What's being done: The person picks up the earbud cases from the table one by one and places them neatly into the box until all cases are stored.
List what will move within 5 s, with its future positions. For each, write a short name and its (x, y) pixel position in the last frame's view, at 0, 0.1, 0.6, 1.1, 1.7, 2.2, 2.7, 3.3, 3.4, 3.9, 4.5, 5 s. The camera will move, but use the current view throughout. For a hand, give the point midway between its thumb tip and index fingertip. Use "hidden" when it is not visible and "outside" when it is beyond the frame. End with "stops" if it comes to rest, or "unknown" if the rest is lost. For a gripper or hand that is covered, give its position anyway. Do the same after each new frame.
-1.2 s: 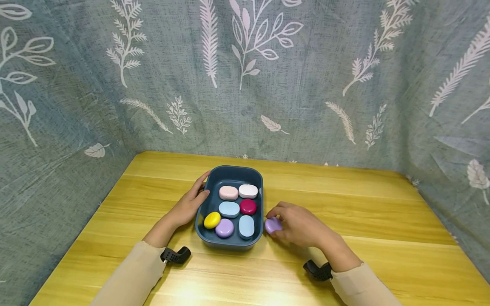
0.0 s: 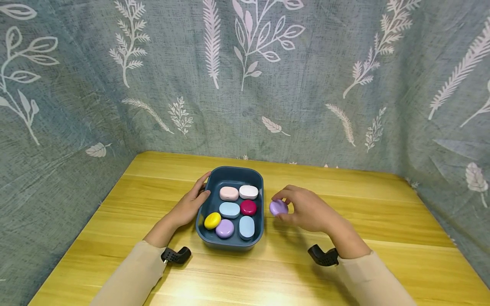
round purple earbud case: (279, 208) (278, 207) (268, 201) (259, 199) (249, 197) (242, 197) (232, 197) (226, 198) (225, 199) (221, 200) (219, 201) (217, 203)
right hand: (280, 207) (279, 206) (269, 201) (261, 199) (250, 197) (242, 197) (234, 197) (228, 197) (227, 197) (223, 199) (221, 198) (219, 202)

